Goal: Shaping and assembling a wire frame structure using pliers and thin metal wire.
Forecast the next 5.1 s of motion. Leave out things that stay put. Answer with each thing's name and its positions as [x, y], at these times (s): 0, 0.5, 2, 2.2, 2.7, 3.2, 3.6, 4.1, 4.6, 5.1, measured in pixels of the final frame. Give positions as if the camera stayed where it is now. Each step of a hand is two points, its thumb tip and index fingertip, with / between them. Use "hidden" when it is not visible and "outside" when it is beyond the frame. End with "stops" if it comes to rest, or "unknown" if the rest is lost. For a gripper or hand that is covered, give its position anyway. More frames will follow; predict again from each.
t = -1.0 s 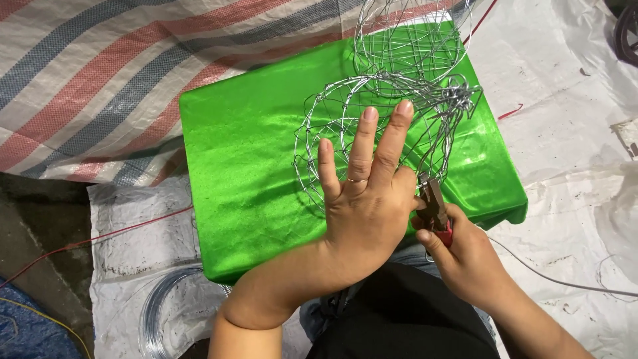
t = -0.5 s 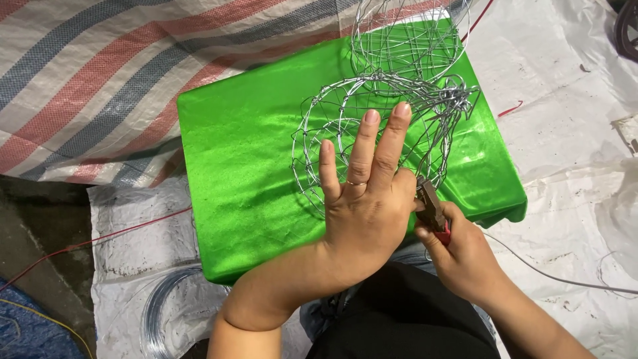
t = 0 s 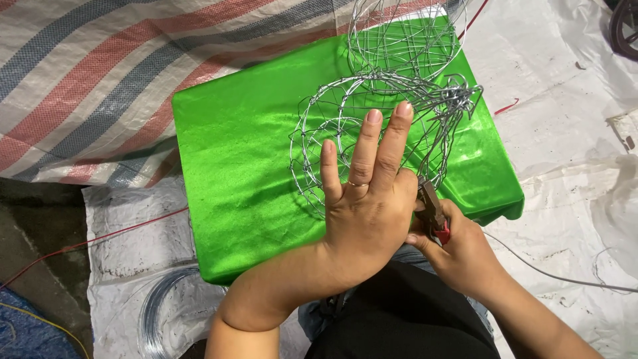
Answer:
pear-shaped wire frame with twisted top: [381, 138] [379, 136] [392, 134] [395, 135] [364, 133] [331, 151] [327, 148] [324, 148] stops
red-handled pliers: [434, 216] [434, 210] [445, 215] [447, 214] [437, 226] [425, 229] [421, 220] [418, 219] [419, 209] [407, 213]
left hand: [407, 163]/[401, 178] [409, 159]/[403, 174] [418, 155]/[415, 173] [426, 157]/[425, 175] [407, 173]/[384, 159] [340, 175]/[334, 179] [356, 169]/[316, 175] [331, 170]/[314, 169] [336, 184]/[303, 177] [337, 170]/[327, 149]
right hand: [408, 243]/[422, 213] [414, 235]/[419, 209] [418, 240]/[428, 223] [424, 233]/[430, 217] [430, 249]/[415, 235] [414, 247]/[390, 228] [410, 234]/[394, 216] [407, 232]/[393, 218] [410, 224]/[394, 209] [401, 237]/[379, 214]

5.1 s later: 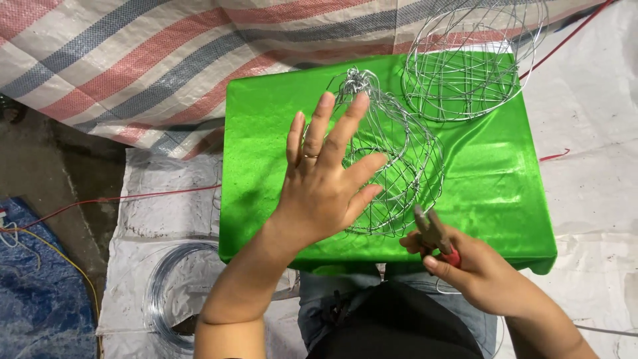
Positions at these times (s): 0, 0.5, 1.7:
red-handled pliers: [440, 242] [430, 220] [418, 203]
left hand: [384, 184]/[380, 161] [383, 197]/[380, 161] [378, 210]/[389, 159]
right hand: [428, 264]/[410, 236] [425, 243]/[412, 228] [418, 225]/[426, 210]

